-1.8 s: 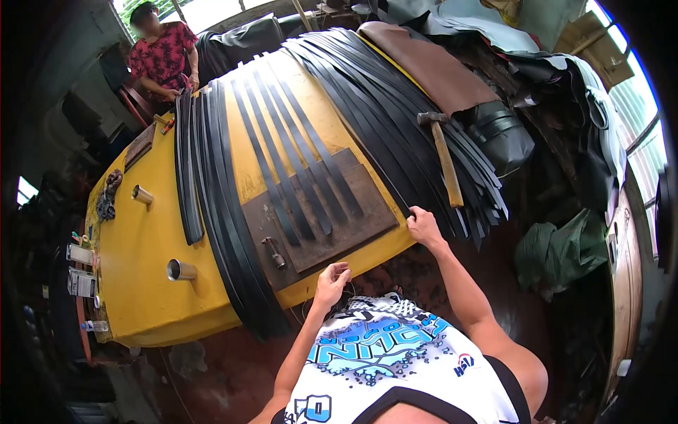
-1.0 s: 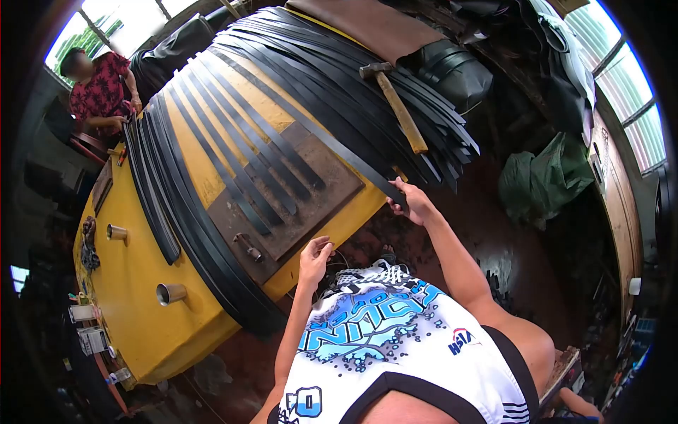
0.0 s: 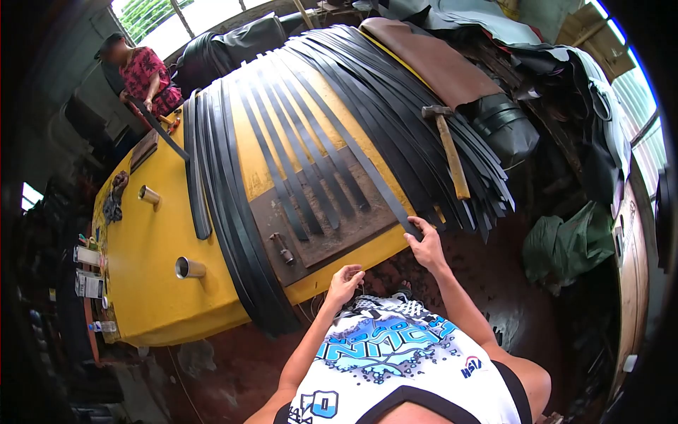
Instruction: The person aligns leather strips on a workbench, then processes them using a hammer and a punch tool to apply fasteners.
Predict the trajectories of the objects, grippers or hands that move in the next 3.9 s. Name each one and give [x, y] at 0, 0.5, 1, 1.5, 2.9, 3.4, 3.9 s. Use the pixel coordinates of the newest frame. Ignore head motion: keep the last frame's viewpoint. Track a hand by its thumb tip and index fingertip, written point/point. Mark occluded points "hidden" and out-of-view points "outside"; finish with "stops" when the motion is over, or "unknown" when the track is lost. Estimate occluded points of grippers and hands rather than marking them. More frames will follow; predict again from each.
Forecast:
long black leather strip: [350, 140] [360, 154] [357, 151] [347, 136] [351, 144] [358, 157] [373, 161]
left hand: [362, 272]/[360, 267] [360, 273]/[360, 268] [360, 273]/[359, 269] [353, 277]/[352, 274] [371, 255]/[369, 253] [405, 238]/[401, 238] [407, 239]/[402, 224]
right hand: [406, 233]/[410, 217] [419, 245]/[413, 232] [412, 241]/[409, 234] [396, 197]/[395, 192] [413, 255]/[419, 251] [417, 269]/[425, 260] [441, 264]/[436, 270]

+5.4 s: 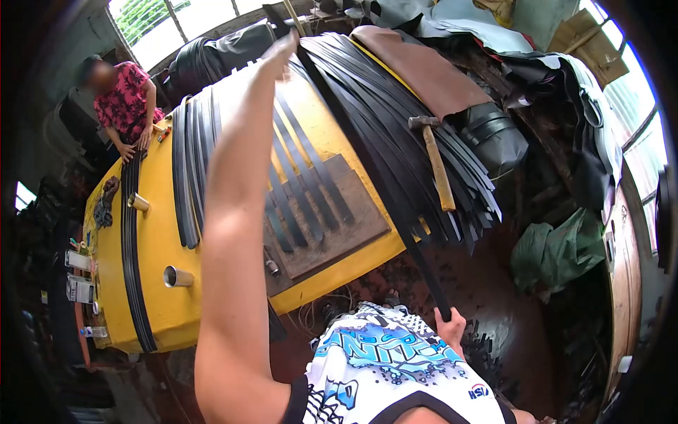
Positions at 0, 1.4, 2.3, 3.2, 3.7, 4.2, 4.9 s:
long black leather strip: [366, 157] [330, 147] [328, 146] [325, 151] stops
wooden-handled hammer: [435, 160] [435, 160] [435, 160] [435, 155] [403, 226] [363, 278] [364, 281]
metal punch tool: [269, 263] [269, 263] [269, 263] [264, 255] [265, 247] [278, 228] [280, 233]
left hand: [294, 32]/[285, 42] [350, 263]/[353, 262] [310, 318]/[312, 319] [272, 257]/[260, 259] [267, 246]/[266, 245] [281, 233]/[278, 227] [282, 238]/[278, 230]
right hand: [437, 310]/[446, 316] [368, 210]/[372, 202] [361, 212]/[369, 202] [435, 167]/[444, 165] [402, 248]/[405, 251] [369, 301]/[378, 303] [368, 302]/[375, 304]

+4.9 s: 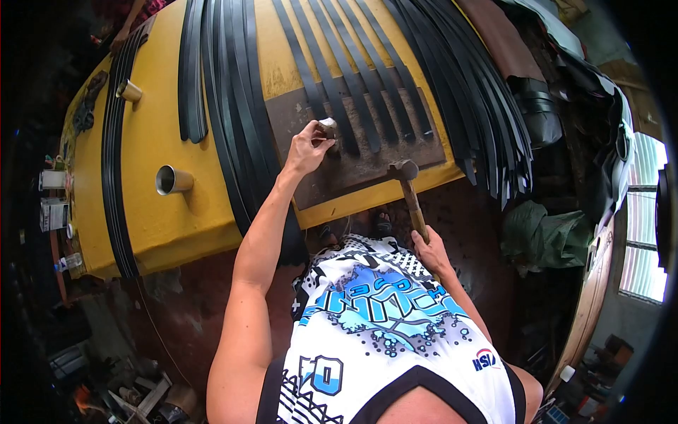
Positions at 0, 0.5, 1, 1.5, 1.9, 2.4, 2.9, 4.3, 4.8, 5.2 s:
wooden-handled hammer: [414, 210] [414, 210] [419, 177] [380, 180] [411, 189] [415, 198] [414, 198] [430, 197] [428, 197] [506, 135]
metal punch tool: [329, 134] [329, 136] [331, 145] [329, 146] [321, 126] [346, 126] [349, 129] [368, 118] [372, 120] [374, 130]
left hand: [331, 140]/[326, 130] [333, 143]/[327, 134] [332, 152]/[327, 143] [333, 156]/[327, 148] [323, 127]/[321, 119] [351, 133]/[344, 125] [352, 138]/[346, 129] [374, 124]/[367, 117] [375, 128]/[367, 119] [379, 136]/[371, 128]
right hand: [413, 233]/[415, 237] [413, 234]/[415, 238] [423, 218]/[412, 223] [395, 201]/[399, 218] [425, 214]/[422, 231] [426, 220]/[424, 236] [425, 221]/[425, 235] [440, 218]/[437, 235] [439, 219]/[439, 234] [510, 189]/[480, 188]

